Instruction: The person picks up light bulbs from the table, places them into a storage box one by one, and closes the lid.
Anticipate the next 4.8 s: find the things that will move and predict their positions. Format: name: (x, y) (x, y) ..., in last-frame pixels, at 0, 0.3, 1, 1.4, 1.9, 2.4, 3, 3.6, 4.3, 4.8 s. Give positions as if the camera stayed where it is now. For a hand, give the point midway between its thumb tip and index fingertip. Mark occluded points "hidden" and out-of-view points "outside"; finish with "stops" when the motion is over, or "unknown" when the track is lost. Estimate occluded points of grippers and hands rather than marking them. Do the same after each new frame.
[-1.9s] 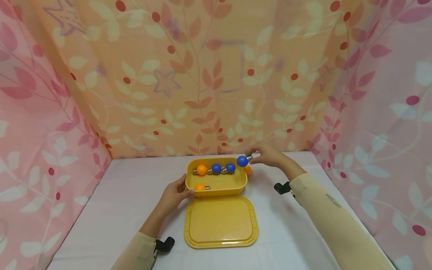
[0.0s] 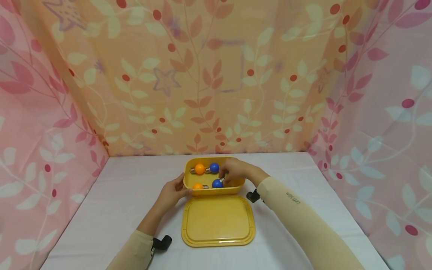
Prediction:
right hand: (220, 182) (218, 183) (213, 185) (220, 176) (237, 165) (247, 164) (246, 169) (246, 169) (254, 171) (251, 168)

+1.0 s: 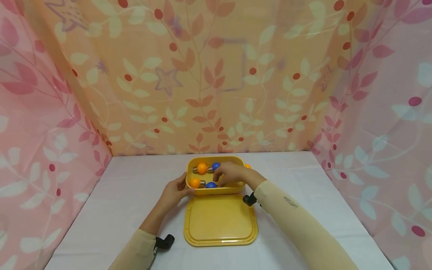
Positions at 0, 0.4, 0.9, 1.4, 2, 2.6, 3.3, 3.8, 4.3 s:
orange light bulb: (247, 167) (247, 167) (247, 167) (247, 167) (248, 169) (250, 168) (256, 171) (255, 167) (249, 168)
right hand: (215, 185) (222, 175) (240, 164) (250, 163) (248, 168) (249, 169) (256, 170) (254, 168) (248, 169)

